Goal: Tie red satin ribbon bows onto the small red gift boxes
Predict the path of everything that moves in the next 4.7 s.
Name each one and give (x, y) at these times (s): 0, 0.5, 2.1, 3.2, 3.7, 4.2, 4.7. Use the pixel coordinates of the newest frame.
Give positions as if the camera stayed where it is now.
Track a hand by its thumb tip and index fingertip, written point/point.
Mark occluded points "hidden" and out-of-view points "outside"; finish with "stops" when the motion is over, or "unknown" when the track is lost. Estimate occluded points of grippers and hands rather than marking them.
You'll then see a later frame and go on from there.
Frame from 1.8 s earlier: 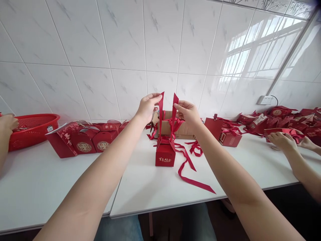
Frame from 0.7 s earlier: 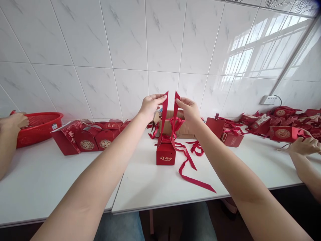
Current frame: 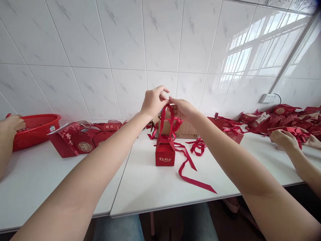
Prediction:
red satin ribbon: (168, 110) (173, 115) (167, 115) (169, 150) (169, 145) (167, 147) (166, 145)
left hand: (170, 101)/(172, 94) (171, 116)/(174, 113) (172, 105)/(169, 106) (157, 128)/(156, 128) (164, 142)/(166, 143) (162, 143)/(160, 145) (162, 144)/(160, 147)
right hand: (167, 97)/(169, 104) (169, 105)/(170, 108) (173, 119)/(169, 122) (199, 190)/(190, 185) (172, 141)/(176, 143) (167, 145)/(175, 145) (172, 143)/(176, 142)

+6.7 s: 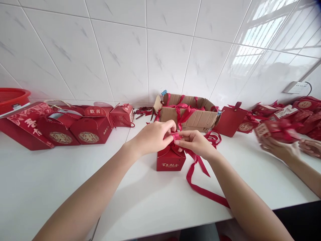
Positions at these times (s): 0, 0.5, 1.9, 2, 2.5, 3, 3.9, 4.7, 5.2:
left hand: (171, 136)/(173, 135) (164, 140)/(162, 143) (178, 137)/(170, 139) (178, 137)/(170, 138) (175, 143)/(175, 136) (174, 139)/(174, 130) (175, 135)/(177, 127) (172, 138)/(174, 141) (171, 137)/(175, 139)
right hand: (175, 142)/(172, 141) (177, 144)/(174, 146) (173, 141)/(172, 148) (174, 139)/(173, 146) (175, 139)/(177, 138) (175, 140)/(173, 140) (176, 135)/(174, 141) (177, 134)/(173, 143) (181, 137)/(178, 129)

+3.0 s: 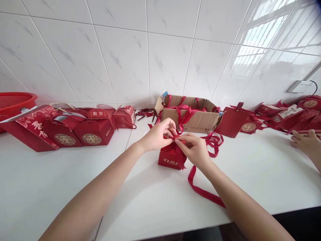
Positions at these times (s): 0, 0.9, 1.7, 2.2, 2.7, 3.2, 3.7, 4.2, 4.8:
left hand: (175, 141)/(175, 131) (176, 137)/(178, 129) (174, 140)/(176, 142) (172, 138)/(176, 141) (172, 139)/(176, 141) (171, 137)/(168, 143) (164, 139)/(163, 142) (166, 137)/(164, 141) (169, 140)/(171, 140)
right hand: (177, 141)/(175, 141) (178, 137)/(175, 142) (178, 135)/(175, 144) (182, 138)/(180, 130) (189, 129)/(182, 127) (180, 136)/(175, 136) (184, 140)/(170, 145) (186, 143)/(171, 149) (185, 143)/(183, 139)

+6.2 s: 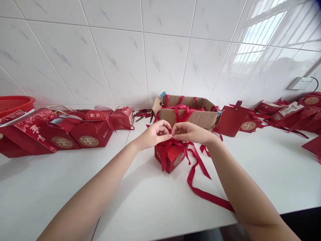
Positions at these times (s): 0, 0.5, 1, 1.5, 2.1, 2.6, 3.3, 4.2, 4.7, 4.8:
left hand: (173, 136)/(171, 131) (167, 141)/(171, 132) (168, 138)/(170, 133) (168, 137)/(167, 130) (167, 133)/(164, 131) (174, 144)/(172, 141) (176, 144)/(173, 142) (169, 134)/(169, 132) (170, 135)/(165, 133) (170, 135)/(166, 133)
right hand: (174, 138)/(174, 138) (173, 139)/(173, 139) (173, 138)/(173, 139) (172, 140)/(171, 142) (173, 140)/(167, 140) (174, 140)/(174, 139) (173, 136)/(175, 134) (168, 140)/(175, 140) (168, 146)/(178, 141) (168, 147)/(178, 142)

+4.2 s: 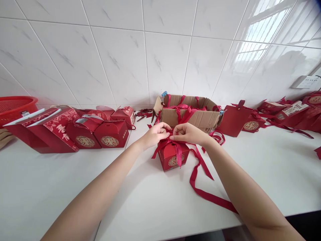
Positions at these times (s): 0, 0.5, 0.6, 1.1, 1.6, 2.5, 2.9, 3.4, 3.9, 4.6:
red satin ribbon: (171, 140) (170, 142) (170, 142) (171, 141) (172, 141) (176, 144) (176, 145) (174, 140) stops
left hand: (171, 134)/(171, 132) (172, 135)/(167, 133) (171, 135)/(168, 133) (171, 135)/(170, 133) (173, 133)/(172, 137) (176, 144)/(175, 145) (175, 147)/(175, 146) (176, 135)/(175, 141) (169, 121)/(175, 131) (166, 117)/(167, 123)
right hand: (170, 140)/(177, 140) (169, 147)/(180, 142) (170, 147)/(180, 142) (179, 142)/(175, 139) (175, 135)/(177, 137) (180, 142)/(178, 144) (181, 144)/(179, 146) (178, 139)/(179, 142) (184, 133)/(181, 138) (191, 129)/(180, 125)

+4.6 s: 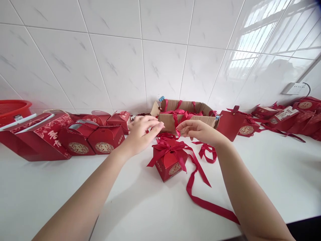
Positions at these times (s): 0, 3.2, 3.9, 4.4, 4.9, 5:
red floral gift bag with white handle: (44, 137) (44, 137) (44, 137) (44, 137) (34, 137) (17, 130)
left hand: (162, 124)/(164, 129) (110, 119)/(102, 108) (96, 136)/(78, 127) (60, 145)/(14, 153) (49, 143)/(18, 148) (42, 141)/(1, 145)
right hand: (187, 135)/(177, 131) (224, 143)/(226, 138) (226, 144)/(228, 142) stops

